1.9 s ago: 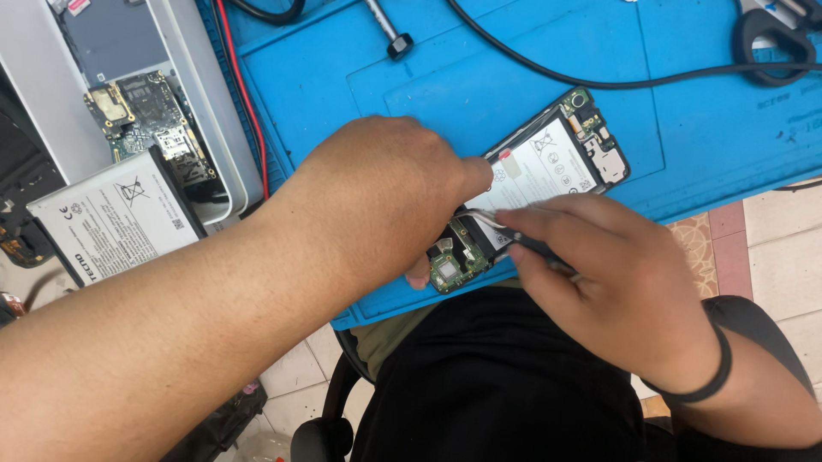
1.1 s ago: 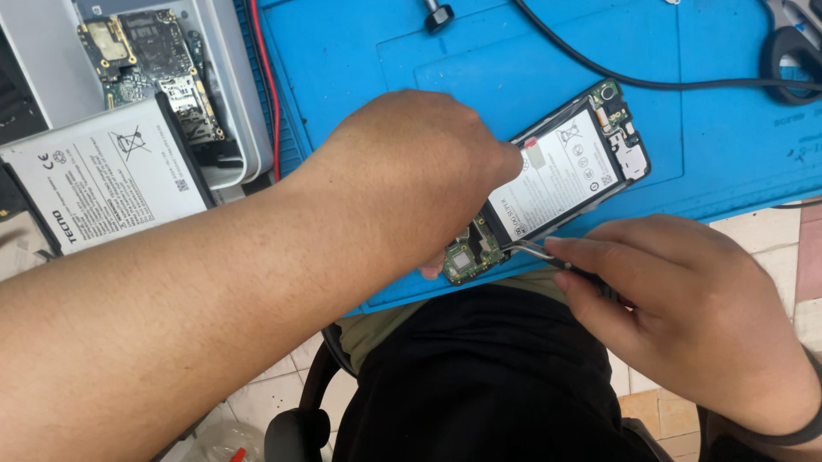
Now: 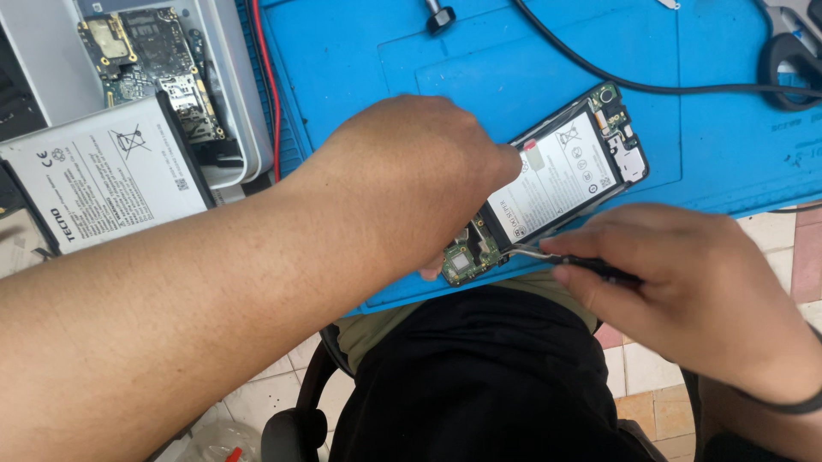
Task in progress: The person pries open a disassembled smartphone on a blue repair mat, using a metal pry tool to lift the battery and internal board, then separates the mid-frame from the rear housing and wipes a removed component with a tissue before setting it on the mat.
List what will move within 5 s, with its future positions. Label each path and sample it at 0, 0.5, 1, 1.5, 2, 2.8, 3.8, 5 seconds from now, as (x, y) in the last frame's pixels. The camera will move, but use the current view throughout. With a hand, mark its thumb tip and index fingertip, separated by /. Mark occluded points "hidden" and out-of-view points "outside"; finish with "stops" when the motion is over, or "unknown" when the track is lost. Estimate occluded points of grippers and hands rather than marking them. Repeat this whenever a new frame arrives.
opened smartphone chassis: (541, 185) (534, 169) (418, 161) (432, 152) (418, 156) (411, 158) (416, 149) (421, 125)
curved metal tweezers: (578, 262) (614, 226) (478, 154) (495, 178) (462, 179) (476, 165) (474, 157) (475, 145)
left hand: (438, 234)/(464, 191) (409, 211)/(455, 151) (392, 289)/(303, 147) (412, 261)/(320, 163) (403, 261)/(310, 164) (400, 260)/(323, 167) (390, 232)/(328, 159) (394, 210)/(348, 141)
right hand: (564, 281)/(552, 249) (596, 251)/(598, 199) (491, 171)/(470, 128) (483, 198)/(487, 159) (456, 186)/(449, 156) (464, 179)/(460, 149) (463, 173)/(466, 138) (465, 157)/(467, 126)

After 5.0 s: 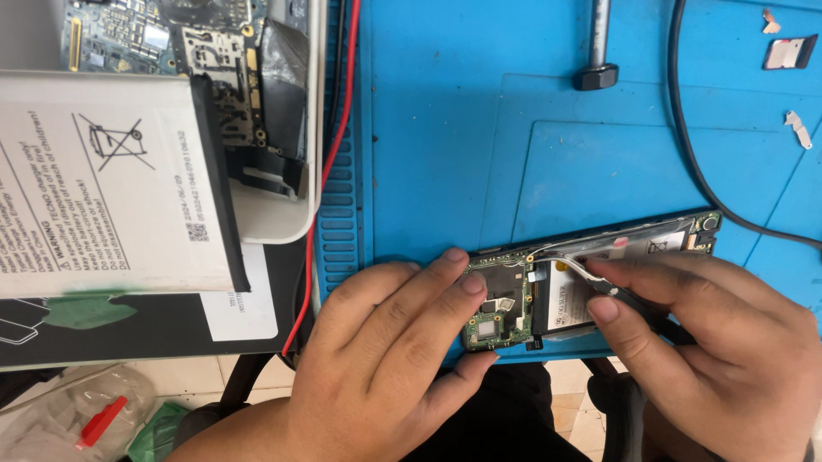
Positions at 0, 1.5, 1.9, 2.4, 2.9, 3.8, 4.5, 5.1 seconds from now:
opened smartphone chassis: (586, 280) (598, 291) (593, 299) (588, 328) (593, 336) (605, 361) (717, 453) outside
curved metal tweezers: (616, 295) (633, 306) (630, 306) (628, 321) (632, 325) (655, 373) outside outside
left hand: (483, 358)/(469, 275) (492, 374)/(512, 314) (489, 375)/(440, 323) (479, 392)/(458, 354) (475, 391)/(468, 353) (482, 406)/(475, 375) outside outside
right hand: (594, 302)/(611, 262) (605, 311)/(626, 273) (604, 311)/(626, 278) (600, 327)/(617, 282) (603, 330)/(623, 290) (633, 383)/(659, 339) outside/(644, 457) outside

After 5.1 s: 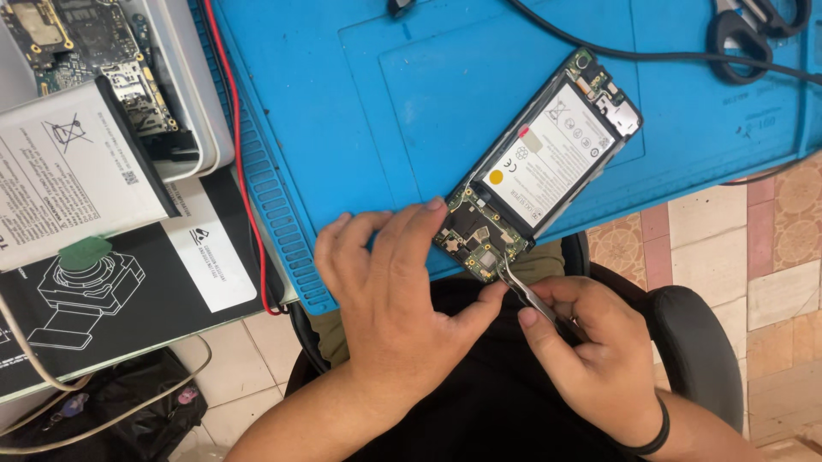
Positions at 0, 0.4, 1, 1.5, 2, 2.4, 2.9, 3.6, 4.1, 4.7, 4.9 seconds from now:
opened smartphone chassis: (537, 167) (529, 171) (542, 171) (544, 173) (557, 143) (558, 135) (565, 140) (568, 148) (551, 148) (528, 154) (522, 156)
curved metal tweezers: (537, 303) (529, 310) (531, 313) (534, 313) (616, 265) (600, 249) (570, 277) (552, 283) (597, 253) (558, 262) (560, 270)
left hand: (496, 280)/(433, 208) (487, 279)/(430, 211) (494, 284)/(445, 207) (495, 286)/(446, 203) (507, 257)/(457, 188) (517, 250)/(491, 216) (523, 250)/(479, 220) (519, 258)/(483, 216) (513, 259)/(460, 221) (497, 262)/(441, 226) (492, 263)/(435, 227)
right hand: (527, 314)/(540, 291) (514, 309)/(531, 295) (516, 301)/(531, 296) (516, 304)/(536, 298) (607, 275)/(615, 247) (589, 255)/(595, 228) (563, 282)/(566, 249) (544, 277)/(557, 264) (597, 259)/(601, 235) (559, 264)/(559, 243) (544, 274)/(554, 240)

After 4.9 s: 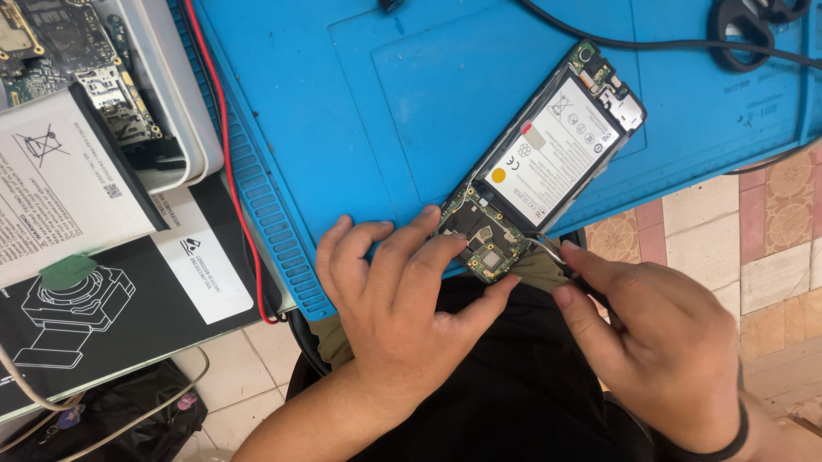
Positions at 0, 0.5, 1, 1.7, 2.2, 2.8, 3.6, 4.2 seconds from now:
opened smartphone chassis: (539, 163) (547, 160) (560, 159) (565, 152) (567, 150) (528, 178) (517, 204) (498, 220)
curved metal tweezers: (581, 281) (606, 240) (601, 216) (607, 206) (608, 206) (701, 104) hidden hidden
white phone battery with yellow sticker: (552, 151) (552, 151) (552, 151) (552, 151) (552, 151) (552, 151) (552, 151) (520, 183)
left hand: (509, 276)/(449, 241) (516, 279)/(457, 241) (525, 274)/(467, 239) (526, 269)/(475, 234) (530, 269)/(477, 238) (461, 285)/(431, 223) (446, 294)/(410, 224) (446, 301)/(403, 235)
right hand: (564, 285)/(574, 250) (596, 262)/(589, 224) (608, 235)/(599, 205) (610, 225)/(600, 192) (603, 225)/(601, 192) (667, 122)/(684, 86) (547, 187)/(540, 160) (508, 213)/(498, 181)

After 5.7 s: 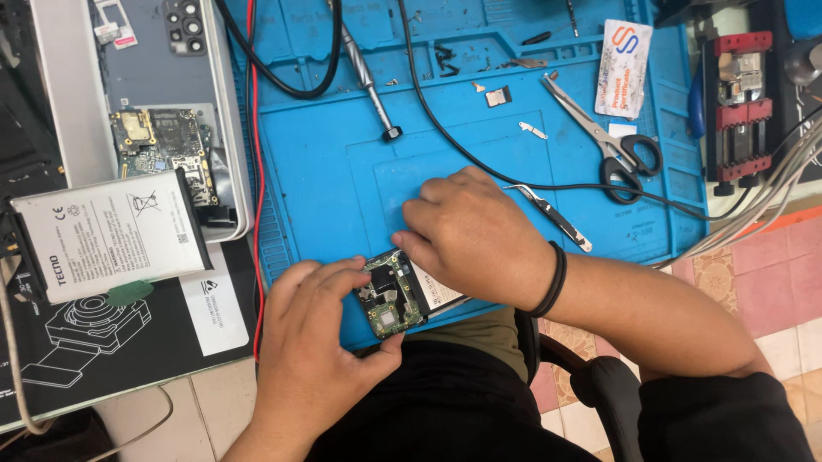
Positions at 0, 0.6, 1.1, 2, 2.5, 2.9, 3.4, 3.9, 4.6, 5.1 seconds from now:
opened smartphone chassis: (430, 282) (426, 285) (432, 290) (417, 300) (442, 271) (488, 307) (522, 344) (514, 350) (509, 348) (512, 356)
curved metal tweezers: (552, 216) (552, 216) (552, 216) (552, 216) (552, 216) (552, 216) (552, 216) (567, 208) (583, 294) (582, 297)
white phone battery with yellow sticker: (439, 285) (447, 293) (345, 176) (373, 188) stops
left hand: (392, 333)/(360, 277) (381, 343)/(350, 286) (383, 349)/(353, 313) (380, 388)/(312, 296) (448, 283)/(425, 229) (483, 260)/(472, 236) (522, 314)/(467, 246) (506, 315)/(445, 243) (513, 327)/(459, 253) (517, 340)/(465, 263)
right hand: (398, 244)/(428, 236) (450, 305)/(433, 280) (343, 150)/(350, 135) (435, 290)/(420, 259) (479, 281)/(460, 256) (519, 320)/(503, 294) (571, 322)/(552, 287) (581, 235)/(585, 211) (581, 332)/(585, 310) (571, 343)/(563, 311)

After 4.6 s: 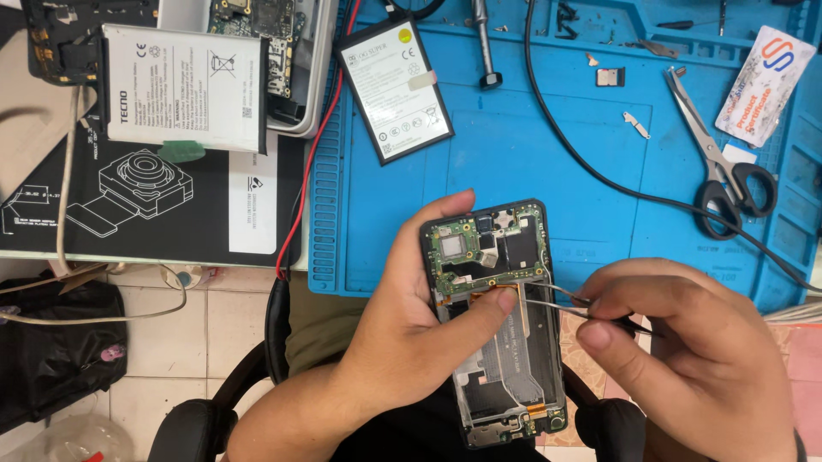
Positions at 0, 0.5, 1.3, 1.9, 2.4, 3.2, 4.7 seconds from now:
opened smartphone chassis: (493, 323) (495, 334) (501, 346) (503, 358) (497, 359) (483, 351) (482, 351)
curved metal tweezers: (604, 316) (599, 323) (584, 335) (569, 340) (563, 340) (592, 341) (563, 347)
left hand: (505, 300)/(472, 200) (506, 316)/(474, 213) (514, 335)/(485, 227) (516, 338)/(491, 235) (513, 334)/(485, 240) (494, 326)/(470, 240) (490, 338)/(445, 252)
right hand: (588, 337)/(602, 310) (572, 347)/(574, 306) (580, 357)/(590, 328) (574, 351)/(589, 335) (566, 351)/(584, 341) (579, 352)/(600, 328) (566, 352)/(592, 350)

